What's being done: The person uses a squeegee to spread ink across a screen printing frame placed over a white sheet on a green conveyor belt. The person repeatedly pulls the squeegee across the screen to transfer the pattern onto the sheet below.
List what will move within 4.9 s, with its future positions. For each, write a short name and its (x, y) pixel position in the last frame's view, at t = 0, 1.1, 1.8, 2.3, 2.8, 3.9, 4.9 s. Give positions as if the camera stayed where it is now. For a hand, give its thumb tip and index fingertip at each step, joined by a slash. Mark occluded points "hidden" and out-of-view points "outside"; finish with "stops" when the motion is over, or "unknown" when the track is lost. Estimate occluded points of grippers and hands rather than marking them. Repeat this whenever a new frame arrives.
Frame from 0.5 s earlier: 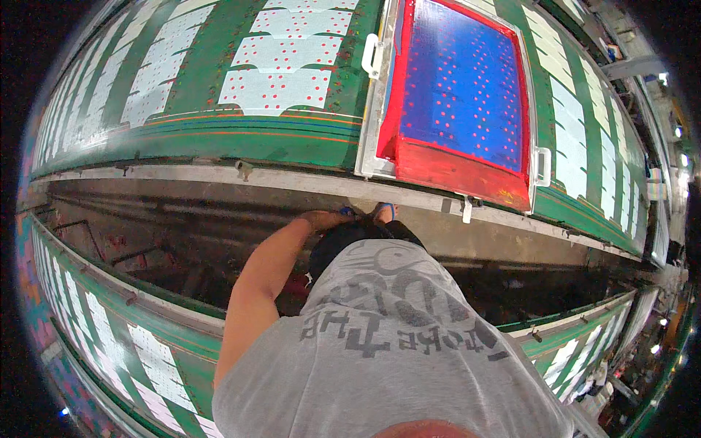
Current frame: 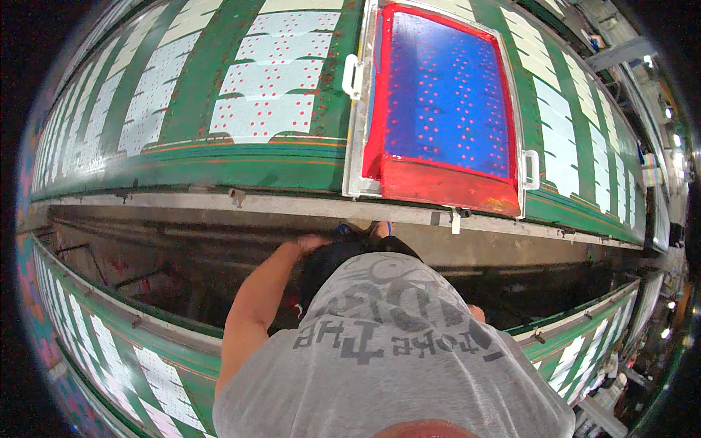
red ink-stained squeegee: (451, 187) (451, 187) (451, 190) (460, 176) (460, 188) (448, 23) (456, 120)
left hand: (339, 242)/(337, 246) (304, 251)/(298, 251) (344, 89)/(334, 84) (348, 87)/(339, 79) (346, 88)/(337, 80) (338, 100)/(325, 95) (344, 89)/(334, 82)
right hand: (450, 316)/(457, 314) (477, 246)/(479, 240) (480, 210)/(475, 190) (470, 184)/(461, 171) (465, 192)/(458, 175) (452, 23)/(443, 17) (464, 125)/(458, 120)

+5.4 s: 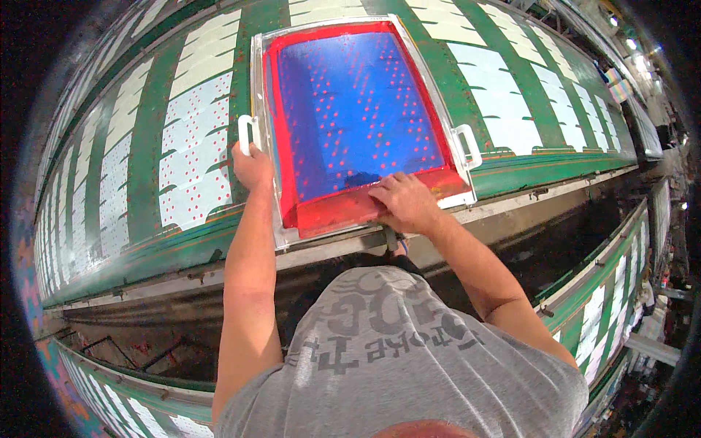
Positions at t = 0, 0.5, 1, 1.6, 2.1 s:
screen printing frame with blue mesh: (356, 118) (352, 118) (353, 119) (387, 99) (460, 100)
red ink-stained squeegee: (378, 200) (387, 204) (389, 207) (436, 184) (520, 171)
left hand: (251, 145)/(242, 143) (236, 148)/(227, 157) (236, 153)/(232, 161) (253, 130)/(252, 138) (379, 104)/(374, 109)
right hand: (381, 216)/(375, 193) (422, 200)/(422, 176) (457, 151)/(456, 139) (492, 130)/(490, 120) (542, 134)/(539, 131)

